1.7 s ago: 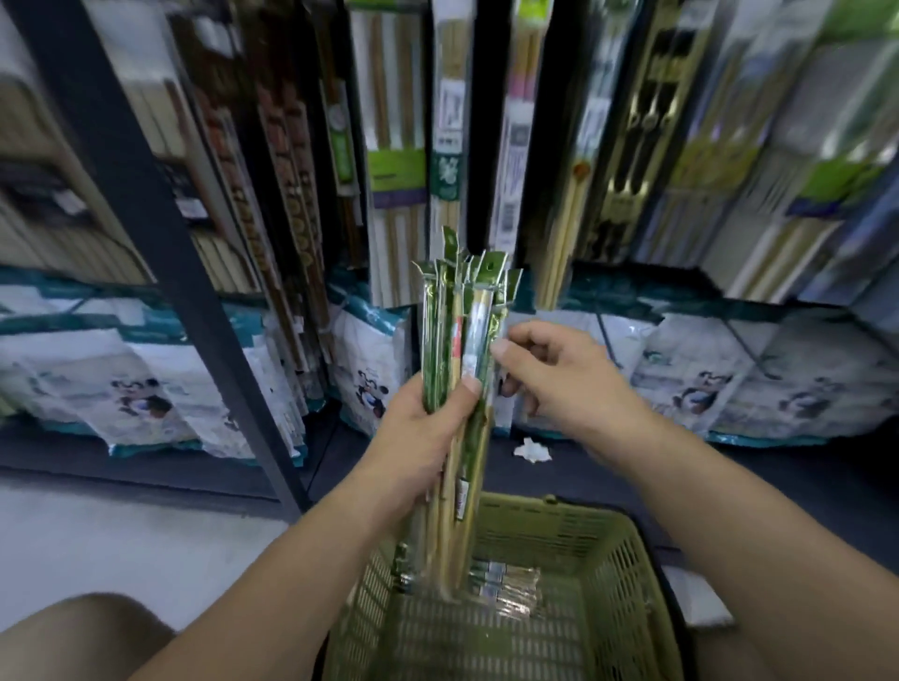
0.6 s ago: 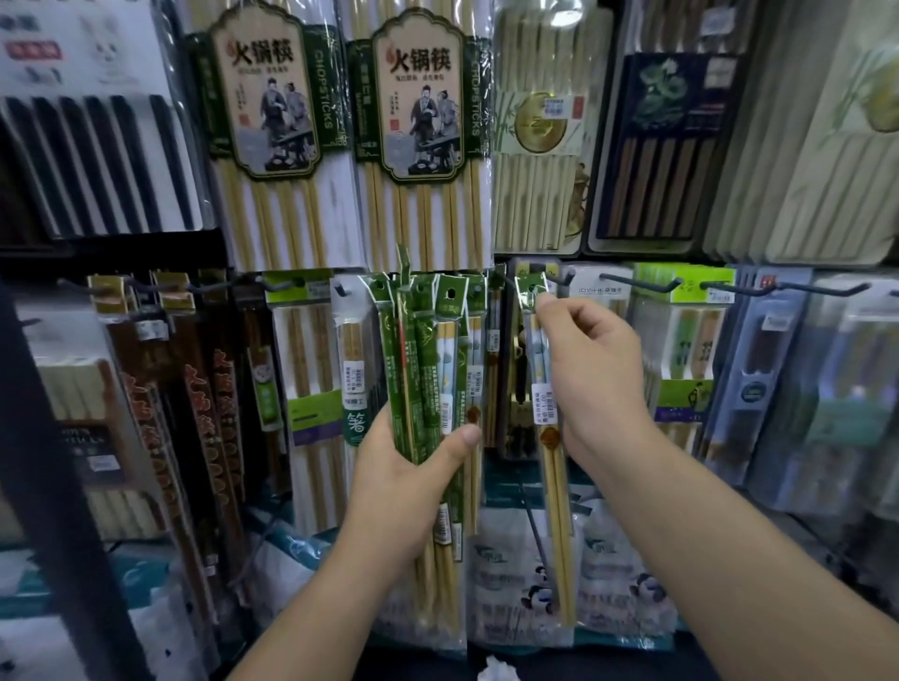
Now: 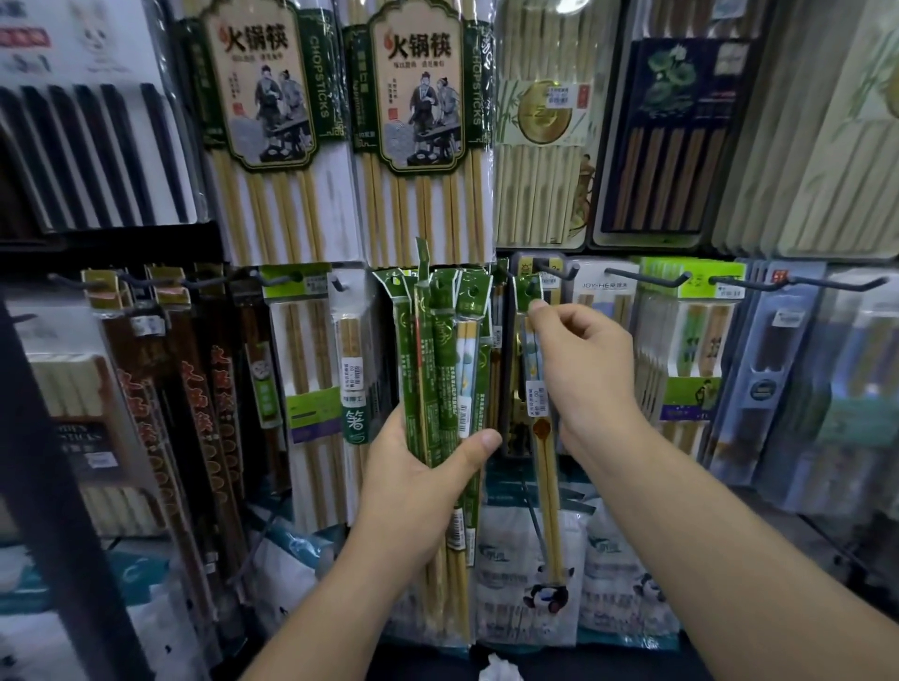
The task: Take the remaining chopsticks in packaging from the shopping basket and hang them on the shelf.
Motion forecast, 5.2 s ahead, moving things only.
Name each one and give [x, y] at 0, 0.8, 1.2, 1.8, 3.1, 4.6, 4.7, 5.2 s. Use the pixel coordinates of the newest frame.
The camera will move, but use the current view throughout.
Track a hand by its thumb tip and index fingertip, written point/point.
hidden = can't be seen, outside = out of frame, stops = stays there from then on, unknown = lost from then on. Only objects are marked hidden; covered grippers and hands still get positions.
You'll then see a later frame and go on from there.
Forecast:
bunch of green chopstick packs: [441, 442] [433, 445] [432, 452] [431, 448] [367, 455] [406, 455] stops
blue-patterned chopstick pack: [542, 428] [524, 436] hidden hidden hidden hidden hidden hidden
green chopstick pack: hidden [498, 444] [523, 415] [524, 410] [522, 425] hidden hidden hidden
green chopstick pack: hidden hidden hidden hidden hidden [448, 454] [481, 437] [517, 400]
left hand: [495, 434]/[463, 399] [484, 433]/[465, 411] [478, 436]/[464, 426] [480, 437]/[464, 425] [394, 423]/[396, 429] [441, 432]/[433, 403] [427, 431]/[427, 426] [431, 436]/[433, 432]
right hand: [537, 301]/[524, 325] [526, 303]/[506, 324] [549, 276]/[529, 314] [552, 288]/[543, 315] [527, 269]/[510, 305] [488, 319]/[476, 337] [524, 297]/[505, 309] [551, 255]/[540, 287]

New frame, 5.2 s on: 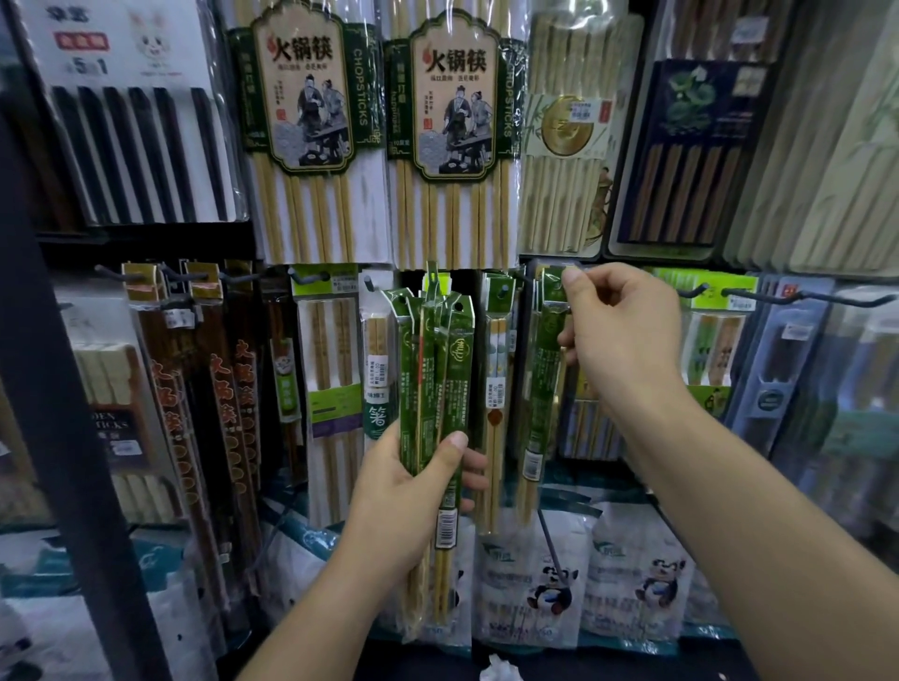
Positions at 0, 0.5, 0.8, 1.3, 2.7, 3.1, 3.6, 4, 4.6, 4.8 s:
bunch of green chopstick packs: [430, 449] [437, 451] [444, 455] [425, 452] [424, 460] [401, 447] [403, 450] [413, 451] [434, 460] [432, 462]
green chopstick pack: [539, 400] [530, 401] [529, 419] hidden hidden hidden hidden hidden hidden hidden
green chopstick pack: hidden hidden [480, 448] [530, 438] [526, 433] [526, 433] [526, 433] [526, 433] hidden hidden
red-label chopstick pack: hidden hidden hidden hidden [457, 468] [487, 446] [479, 449] [490, 413] stops
green chopstick pack: hidden hidden hidden hidden hidden hidden hidden [452, 433] [519, 432] [542, 427]
left hand: [454, 433]/[456, 430] [464, 436]/[463, 431] [490, 453]/[488, 436] [466, 441]/[466, 442] [484, 464]/[470, 447] [425, 420]/[438, 443] [424, 423]/[453, 463] [450, 435]/[475, 451] [469, 443]/[490, 441] [471, 437]/[479, 450]
right hand: [575, 263]/[563, 294] [569, 277]/[560, 304] [518, 316]/[506, 336] [558, 295]/[538, 319] [467, 345]/[472, 355] [518, 297]/[508, 340] [515, 302]/[523, 360] [518, 340]/[518, 364] [568, 295]/[550, 320] [572, 285]/[563, 327]

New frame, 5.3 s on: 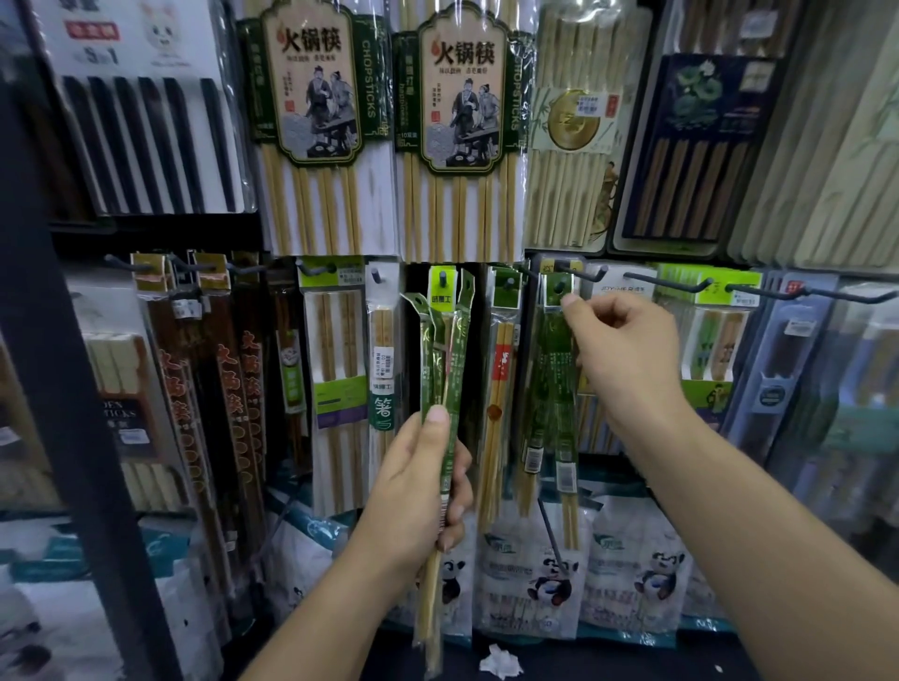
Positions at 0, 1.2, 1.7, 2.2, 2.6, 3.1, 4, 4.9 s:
bunch of green chopstick packs: [438, 470] [444, 471] [439, 460] [445, 459] [440, 457] [448, 471] [534, 452] [542, 421]
green chopstick pack: hidden hidden [457, 488] [472, 466] [545, 415] [545, 417] hidden hidden
left hand: [444, 407]/[459, 458] [466, 420]/[496, 454] [473, 424]/[501, 433] [479, 426]/[500, 436] [470, 422]/[498, 452] [473, 424]/[500, 456] [548, 423]/[568, 439] [538, 416]/[539, 426]
right hand: [572, 289]/[572, 327] [570, 286]/[563, 314] [569, 301]/[564, 330] [505, 338]/[499, 359] [573, 285]/[561, 318] [574, 290]/[568, 329] [565, 311]/[557, 331] [562, 299]/[561, 327]

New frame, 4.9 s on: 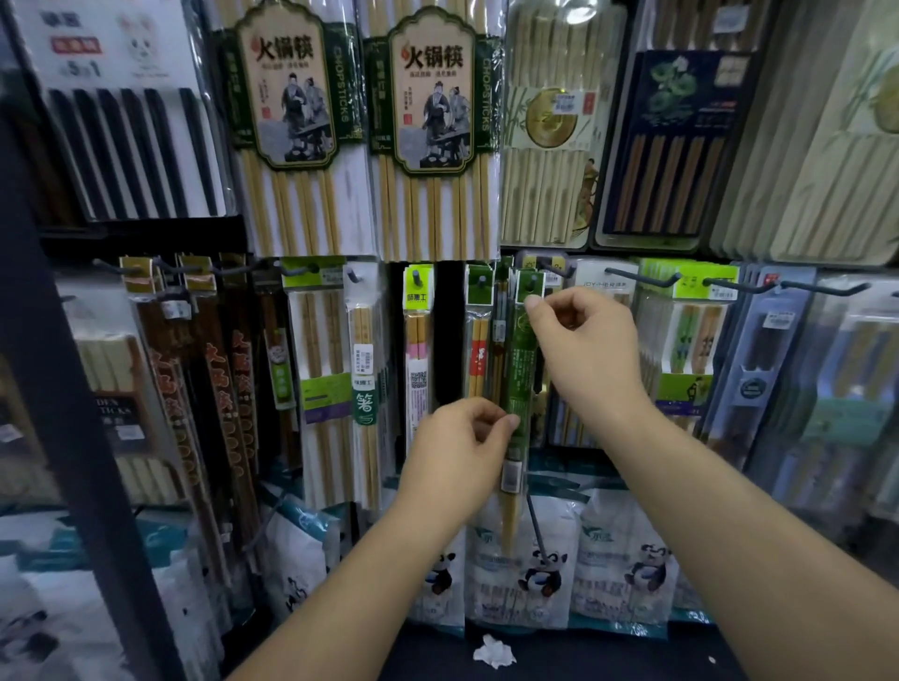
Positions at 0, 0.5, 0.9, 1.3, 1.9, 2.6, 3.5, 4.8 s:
bunch of green chopstick packs: [517, 414] [512, 388] stops
left hand: [513, 410]/[515, 419] [436, 513]/[438, 533] outside outside outside outside outside outside
right hand: [534, 295]/[534, 322] [490, 513]/[498, 534] outside outside outside outside outside outside

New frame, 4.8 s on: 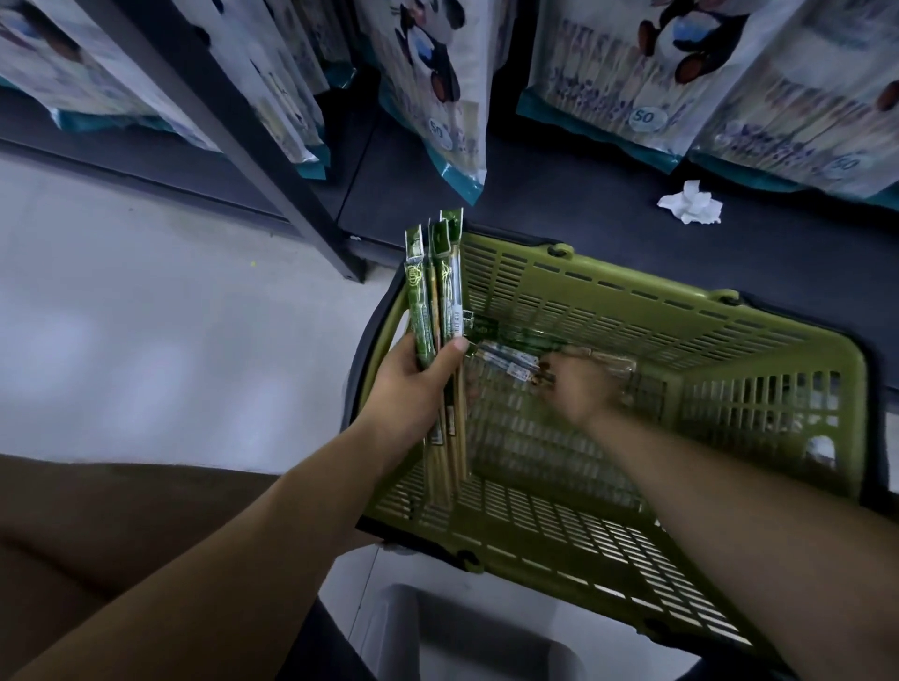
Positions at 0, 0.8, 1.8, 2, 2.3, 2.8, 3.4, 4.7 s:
second bunch of green chopstick packs: [441, 362] [443, 365] [448, 362] [447, 364] [450, 362] [508, 346] hidden hidden
left hand: [457, 336]/[457, 339] [470, 351]/[469, 358] [480, 366]/[471, 356] [479, 366]/[468, 358] [485, 371]/[478, 359] [544, 338]/[508, 311] unknown
right hand: [535, 386]/[541, 366] [521, 392]/[530, 397] [550, 376]/[549, 362] [548, 381]/[554, 370] [550, 413]/[558, 401] [540, 352]/[559, 359] unknown

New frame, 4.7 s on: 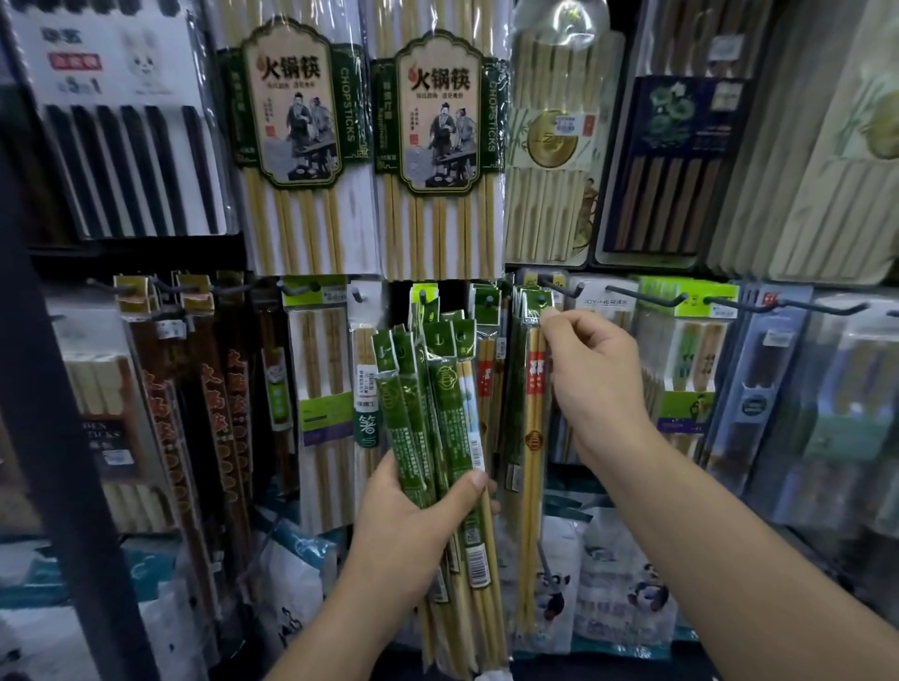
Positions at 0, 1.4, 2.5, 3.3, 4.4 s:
red-label chopstick pack: [532, 456] [518, 433] hidden hidden hidden
blue-patterned chopstick pack: [478, 470] [543, 433] hidden hidden hidden
green chopstick pack: hidden hidden [514, 458] [537, 426] [522, 471]
left hand: [486, 477]/[445, 456] [478, 484]/[391, 423] unknown
right hand: [545, 307]/[526, 338] [552, 299]/[546, 337] [529, 325]/[516, 334] [549, 305]/[545, 334] [473, 370]/[469, 388]

